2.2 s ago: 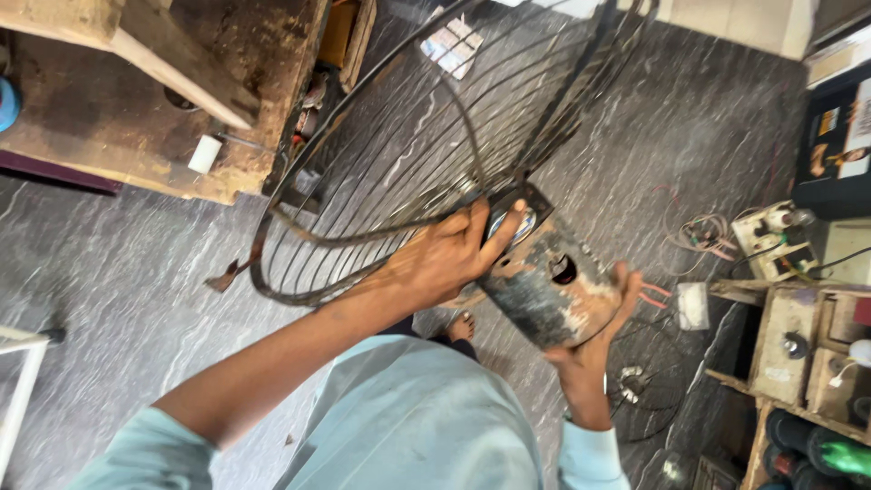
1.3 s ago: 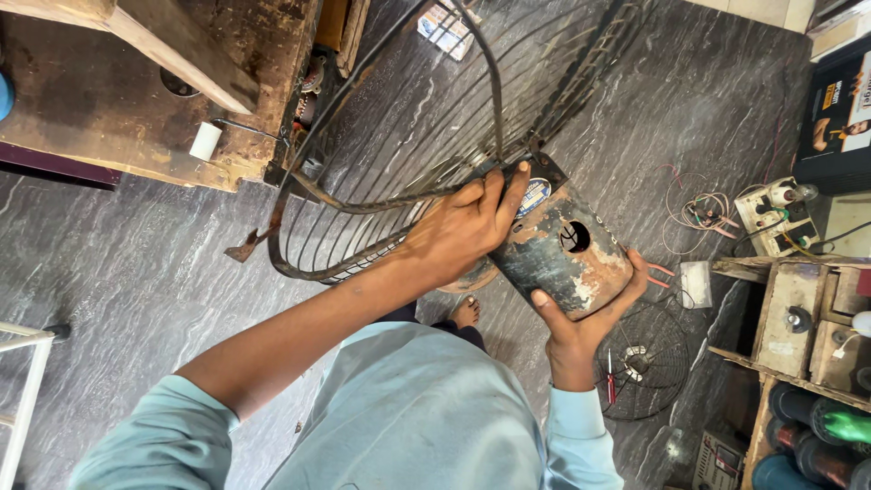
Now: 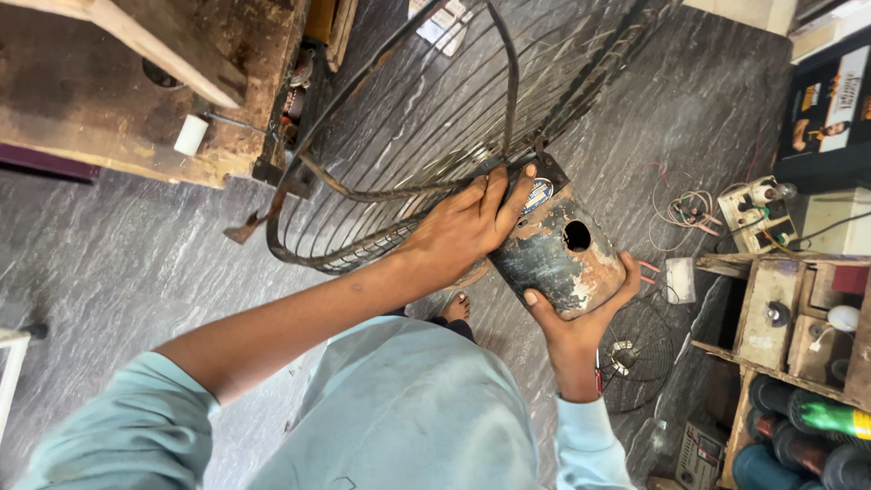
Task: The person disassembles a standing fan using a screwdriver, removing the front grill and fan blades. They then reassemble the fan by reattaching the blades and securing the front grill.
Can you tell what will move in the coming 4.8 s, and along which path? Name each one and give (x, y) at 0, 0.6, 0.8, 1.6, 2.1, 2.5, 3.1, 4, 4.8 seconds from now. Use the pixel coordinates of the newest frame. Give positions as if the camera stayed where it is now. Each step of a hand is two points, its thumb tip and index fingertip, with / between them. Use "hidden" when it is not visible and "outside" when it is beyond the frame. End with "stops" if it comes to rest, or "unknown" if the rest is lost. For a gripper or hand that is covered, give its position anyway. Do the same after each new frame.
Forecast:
rusty motor cover: (565, 255) (569, 257) (571, 263) (588, 264) (588, 249) (585, 252) (584, 252) (583, 242) (570, 230)
standing fan with rear wire grill: (476, 150) (476, 156) (477, 160) (488, 167) (481, 162) (480, 163) (481, 166) (469, 150) (475, 133)
left hand: (478, 228)/(520, 172) (492, 251)/(528, 176) (490, 250)/(531, 180) (501, 241)/(542, 179) (499, 261)/(539, 176) (499, 241)/(535, 173) (483, 263)/(542, 181) (493, 304)/(533, 187) (535, 301)/(535, 231)
right hand: (527, 296)/(625, 253) (579, 294)/(598, 245) (579, 300)/(611, 250) (613, 285)/(625, 244) (633, 261)/(626, 227) (628, 263)/(620, 232) (619, 260)/(625, 232) (602, 253)/(650, 229) (602, 269)/(669, 251)

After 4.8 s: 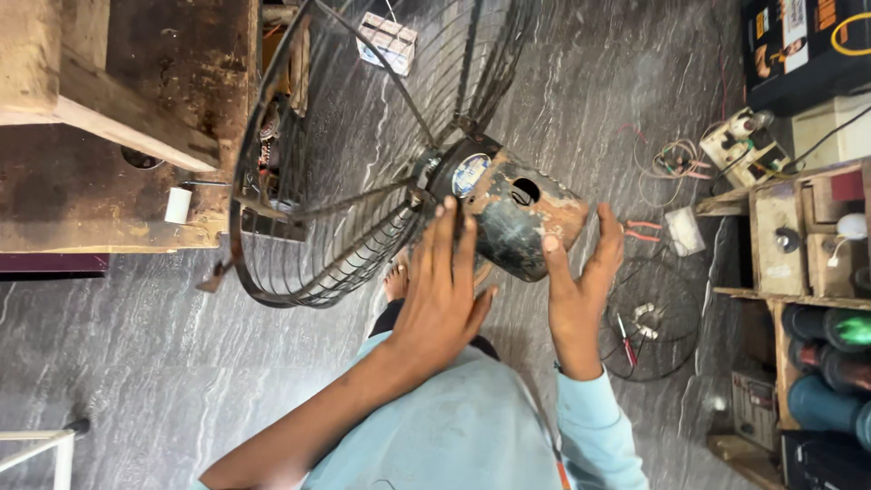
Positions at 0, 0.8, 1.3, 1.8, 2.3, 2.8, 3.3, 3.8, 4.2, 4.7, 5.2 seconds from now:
red-handled screwdriver: (626, 343) (626, 343) (626, 343) (632, 366) (597, 396) outside outside outside outside outside outside
rusty motor cover: (528, 215) (569, 251) stops
standing fan with rear wire grill: (408, 152) (463, 206) stops
small screw: hidden hidden hidden hidden hidden hidden hidden hidden outside outside (715, 463)
left hand: (496, 288)/(472, 223) (692, 385)/(689, 371) (691, 366)/(707, 352) (690, 349)/(693, 347) (749, 427)/(765, 419) outside outside outside outside outside (705, 456)/(720, 461)
right hand: (553, 242)/(609, 209) (704, 413)/(720, 412) (668, 376)/(698, 378) (699, 386)/(707, 388) (706, 457)/(713, 465) outside outside outside outside outside outside

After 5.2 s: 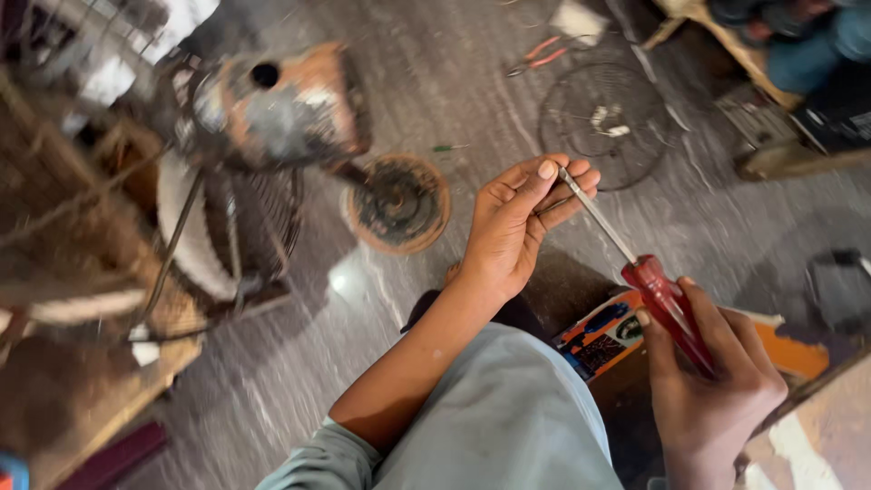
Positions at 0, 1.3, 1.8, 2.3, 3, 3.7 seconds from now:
red-handled screwdriver: (645, 276) (296, 138) (263, 119) (229, 116) (226, 105) (213, 101)
small screw: (559, 169) (284, 135) (287, 131) (290, 133) (271, 130) (263, 126)
left hand: (542, 169)/(566, 164) (283, 148)/(290, 139) (285, 144)/(294, 132) (290, 146)/(295, 135) (270, 145)/(289, 141) (270, 143)/(255, 122)
right hand: (649, 323)/(687, 283) (337, 175)/(327, 134) (304, 159)/(285, 136) (268, 145)/(241, 109) (255, 133)/(232, 86) (235, 122)/(211, 76)

